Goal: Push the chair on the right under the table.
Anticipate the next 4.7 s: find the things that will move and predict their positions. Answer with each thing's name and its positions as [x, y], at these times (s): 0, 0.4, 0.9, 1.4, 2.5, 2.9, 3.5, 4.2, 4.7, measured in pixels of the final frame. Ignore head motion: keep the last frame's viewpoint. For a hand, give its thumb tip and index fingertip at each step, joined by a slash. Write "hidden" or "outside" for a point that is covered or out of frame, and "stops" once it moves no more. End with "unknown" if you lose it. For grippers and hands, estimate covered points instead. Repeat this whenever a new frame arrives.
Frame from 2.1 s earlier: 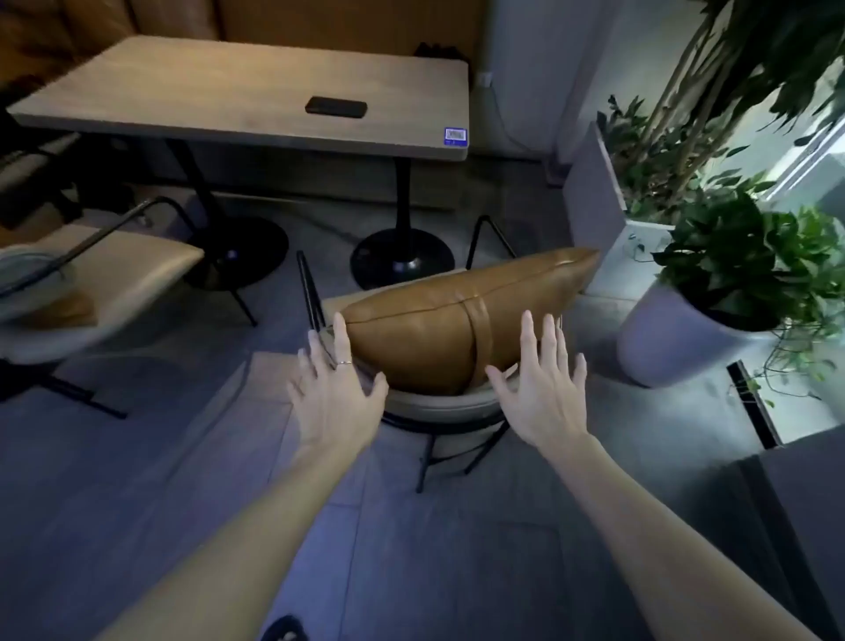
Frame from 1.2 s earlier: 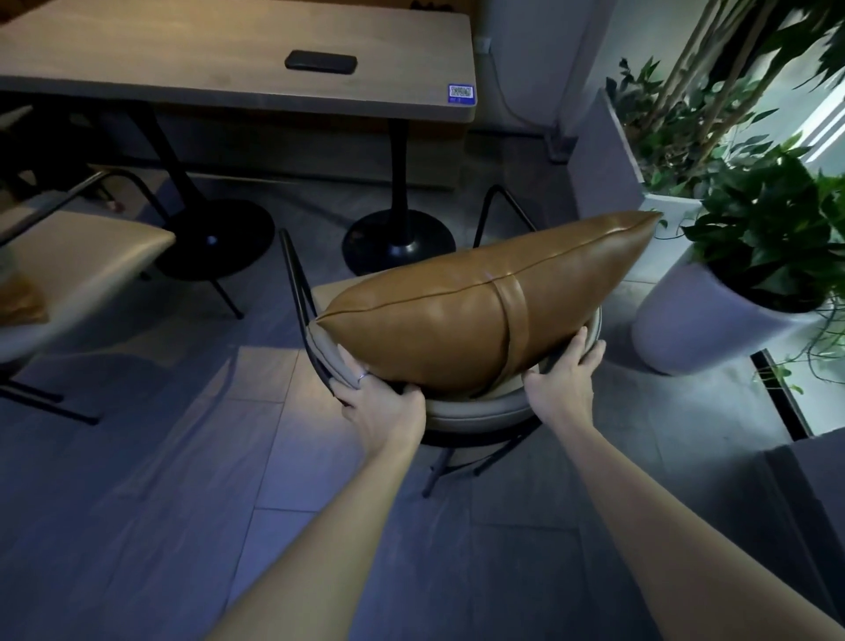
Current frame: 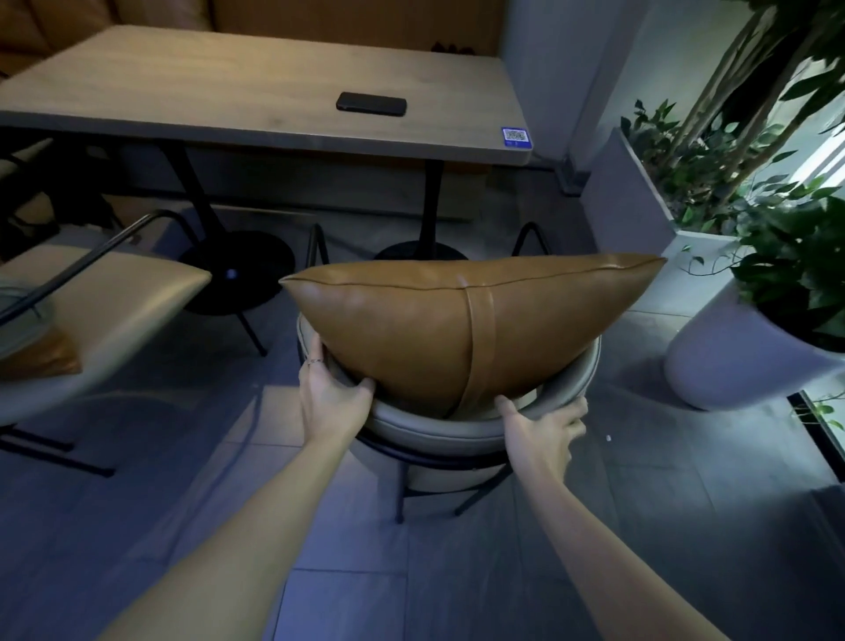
grey armchair with brown leather cushion: [449, 367] [451, 371] [454, 375] [435, 350] [418, 296] [424, 286] [426, 286] [426, 288] [436, 291]
left hand: [369, 384]/[323, 322] [375, 392]/[311, 351] [374, 393]/[315, 352] [348, 351]/[293, 314] [338, 265]/[293, 242] [344, 246]/[301, 223] [345, 244]/[302, 222] [343, 246]/[305, 223] [330, 238]/[314, 219]
right hand: [504, 398]/[576, 400] [532, 400]/[567, 390] [534, 415]/[555, 396] [498, 375]/[533, 359] [469, 291]/[503, 288] [467, 277]/[501, 276] [475, 275]/[538, 256] [477, 272]/[535, 259] [446, 253]/[475, 261]

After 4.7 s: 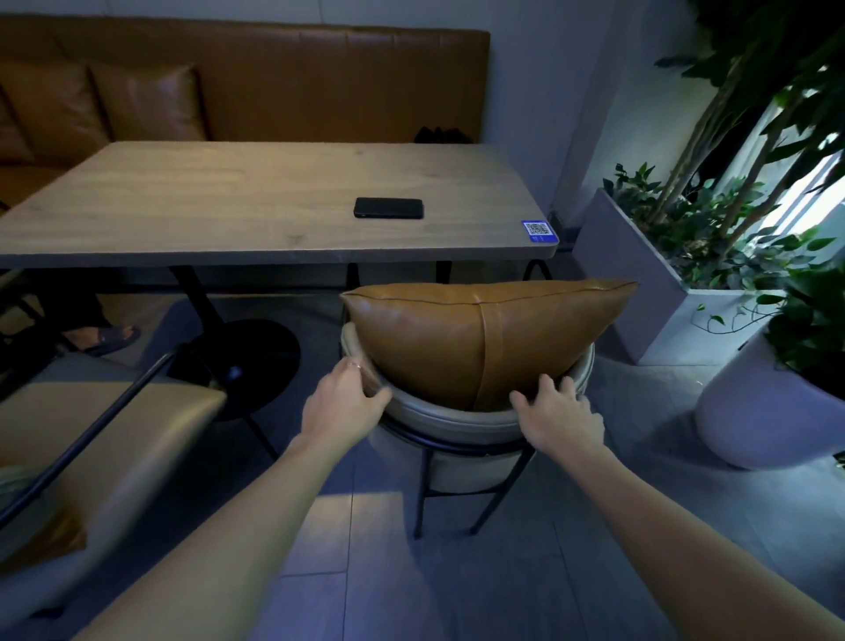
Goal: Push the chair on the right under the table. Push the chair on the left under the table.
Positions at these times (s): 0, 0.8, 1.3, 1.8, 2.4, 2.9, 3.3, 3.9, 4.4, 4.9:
grey armchair with orange-tan leather cushion: [59, 482] [59, 482] [59, 482] [59, 482] [96, 474] [99, 470] [119, 474] [145, 466] [148, 465] [160, 437]
left hand: [388, 386]/[364, 360] outside outside outside outside outside outside outside outside outside
right hand: [515, 387]/[539, 385] outside outside outside outside outside outside outside/[70, 458] outside/[105, 455] [10, 453]/[138, 404]

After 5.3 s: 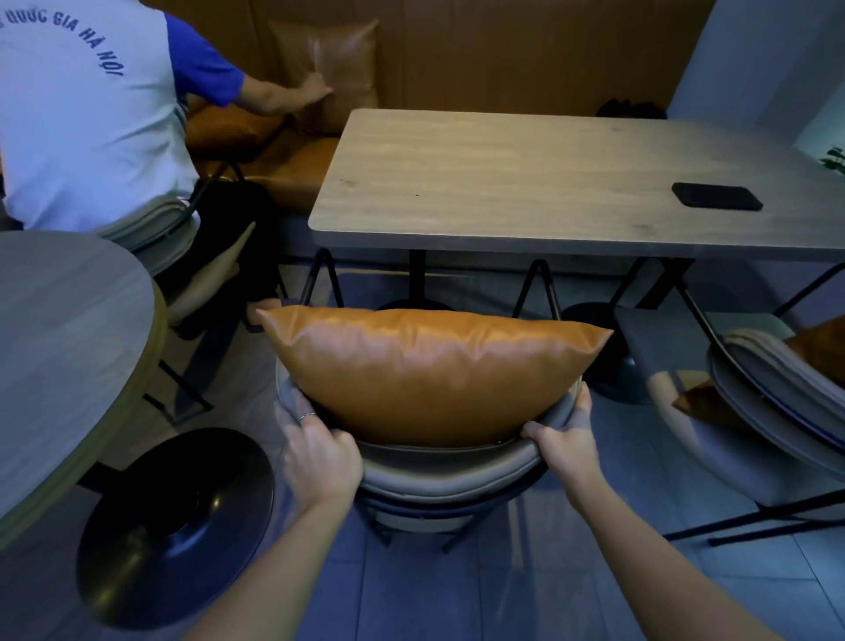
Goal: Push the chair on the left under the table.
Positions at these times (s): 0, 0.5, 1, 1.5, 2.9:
left hand: [328, 437]/[294, 397] [331, 439]/[282, 383] [322, 449]/[280, 399] [335, 425]/[292, 384] [320, 416]/[280, 380]
right hand: [518, 427]/[577, 376] [497, 445]/[578, 410] [499, 457]/[580, 418] [494, 431]/[583, 393] [481, 434]/[567, 401]

